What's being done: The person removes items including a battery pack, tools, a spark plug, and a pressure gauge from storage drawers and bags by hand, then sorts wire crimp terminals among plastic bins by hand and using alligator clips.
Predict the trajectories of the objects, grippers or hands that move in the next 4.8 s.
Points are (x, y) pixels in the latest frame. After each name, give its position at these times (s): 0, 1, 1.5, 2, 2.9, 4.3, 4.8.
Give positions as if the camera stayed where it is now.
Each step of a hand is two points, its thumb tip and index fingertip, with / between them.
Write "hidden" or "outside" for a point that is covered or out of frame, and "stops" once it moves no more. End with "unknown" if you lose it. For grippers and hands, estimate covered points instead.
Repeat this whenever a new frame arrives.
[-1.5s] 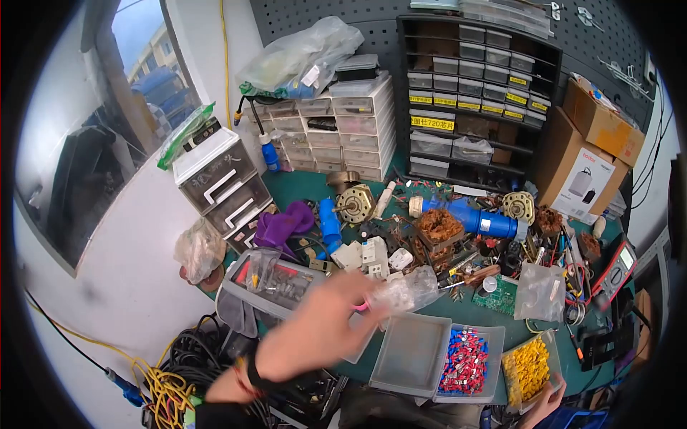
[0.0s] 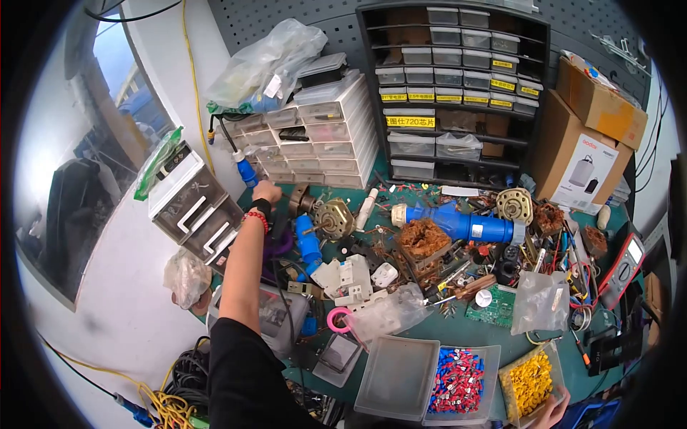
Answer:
brass-colored round motor: (334, 219) (334, 219) (334, 219) (334, 219) (334, 219) (331, 228) (336, 238)
left hand: (284, 186)/(276, 188) (324, 172)/(327, 172) (316, 166)/(322, 185) (320, 174)/(318, 187) (311, 184)/(308, 202) (315, 234)/(308, 235) (315, 242)/(307, 253)

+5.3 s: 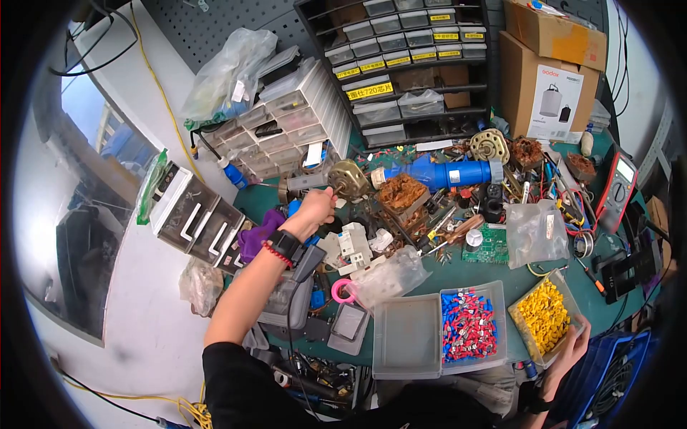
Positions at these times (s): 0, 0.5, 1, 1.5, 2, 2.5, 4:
clear plastic drawer: (310, 169) (310, 169) (310, 169) (315, 167) (312, 168) (304, 195) (459, 335)
brass-colored round motor: (348, 179) (358, 153) (380, 152) (367, 156) stops
white plastic bracket: (313, 153) (313, 153) (313, 153) (315, 154) (313, 154) (304, 183) (479, 323)
coiled metal strip: hidden hidden hidden hidden hidden (295, 199) (458, 340)
left hand: (332, 188)/(335, 200) (346, 158)/(351, 164) (367, 138)/(372, 166) (302, 175)/(302, 180) (301, 169)/(308, 178) (278, 207)/(286, 214) (409, 362)/(404, 346)
right hand: (574, 327)/(575, 318) (574, 327)/(575, 319) (573, 326)/(577, 317) (573, 326)/(577, 318) (573, 327)/(576, 318) (575, 325)/(576, 318) (556, 342)/(581, 320)

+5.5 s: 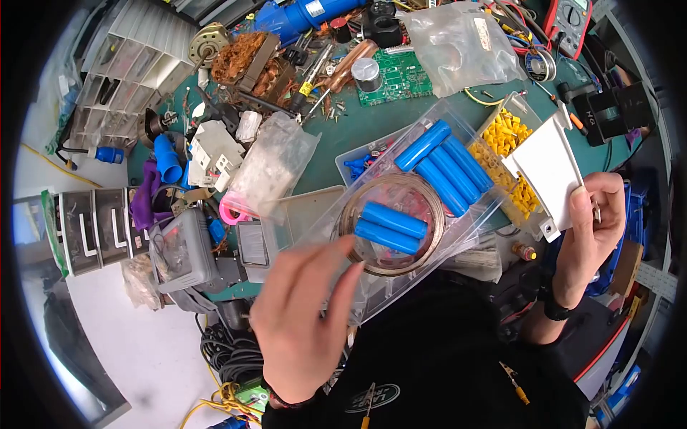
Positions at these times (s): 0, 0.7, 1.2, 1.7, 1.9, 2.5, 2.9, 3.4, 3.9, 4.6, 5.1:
coiled metal strip: (392, 224) (413, 209) (419, 209) (408, 224) (404, 216) (400, 221) (387, 226) stops
blue cylindrical battery: (394, 220) (394, 220) (394, 220) (394, 220) (393, 220) (388, 218) (385, 218) (389, 223) (355, 220) (396, 240) (396, 240)
left hand: (341, 267)/(328, 242) (440, 228)/(424, 219) (440, 210)/(430, 227) (421, 236)/(409, 260) (431, 226)/(416, 238) (404, 243)/(406, 203) (392, 247)/(375, 220) (402, 240)/(379, 225) (364, 229)/(356, 238) (417, 254)/(403, 231) (377, 286)/(382, 249)
right hand: (579, 188)/(583, 188) (574, 185)/(583, 183) (577, 182)/(583, 181) (572, 183)/(578, 182) (570, 184)/(576, 183) (568, 176)/(572, 178) stops

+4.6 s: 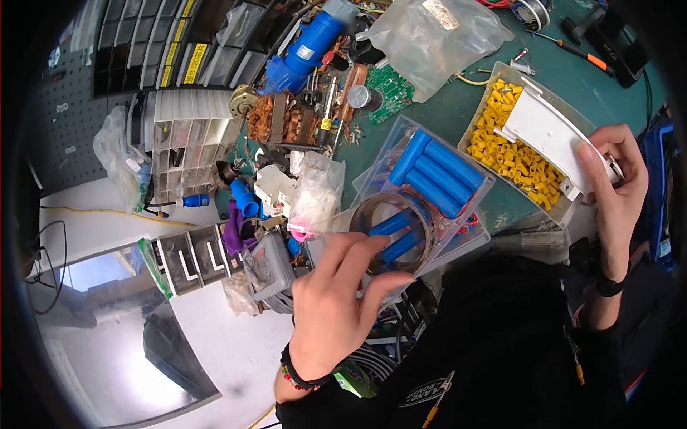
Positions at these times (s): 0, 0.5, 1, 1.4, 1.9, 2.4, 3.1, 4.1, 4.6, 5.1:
clear plastic drawer: (406, 212) (406, 212) (406, 212) (406, 212) (406, 212) (410, 220) (397, 223) (204, 189) (220, 168) (223, 164)
white plastic bracket: (550, 133) (550, 133) (557, 138) (537, 183) (386, 250) (392, 237) (385, 242) (180, 193) (197, 172) (203, 166)
coiled metal strip: (392, 233) (392, 233) (392, 233) (392, 233) (392, 233) (392, 233) (381, 238) (195, 204) (211, 181) (214, 176)
left hand: (392, 261)/(379, 243) (375, 286)/(376, 257) (373, 315)/(365, 288) (387, 305)/(369, 279) (345, 297)/(320, 286) (364, 283)/(327, 259) (336, 284)/(327, 269) (205, 218)/(213, 227) (216, 194)/(225, 201) (219, 188)/(230, 191)
right hand: (579, 146)/(588, 146) (581, 146)/(588, 146) (587, 148)/(594, 149) (575, 189)/(589, 184) (395, 203)/(399, 165) (435, 169)/(440, 154) (617, 151)/(619, 151) (633, 121)/(629, 109) (642, 127)/(627, 128) (642, 128)/(628, 126)

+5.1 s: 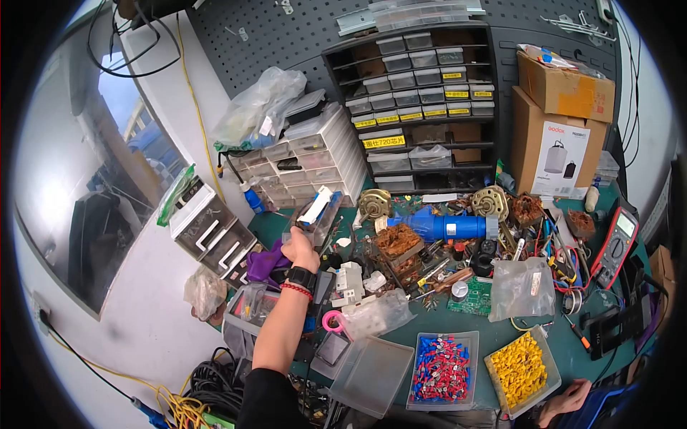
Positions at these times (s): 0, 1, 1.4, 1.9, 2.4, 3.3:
left hand: (299, 227)/(304, 239) (296, 225)/(302, 231) (295, 226)/(299, 234) (296, 226)/(301, 233) (291, 222)/(297, 229) (322, 211)/(319, 218)

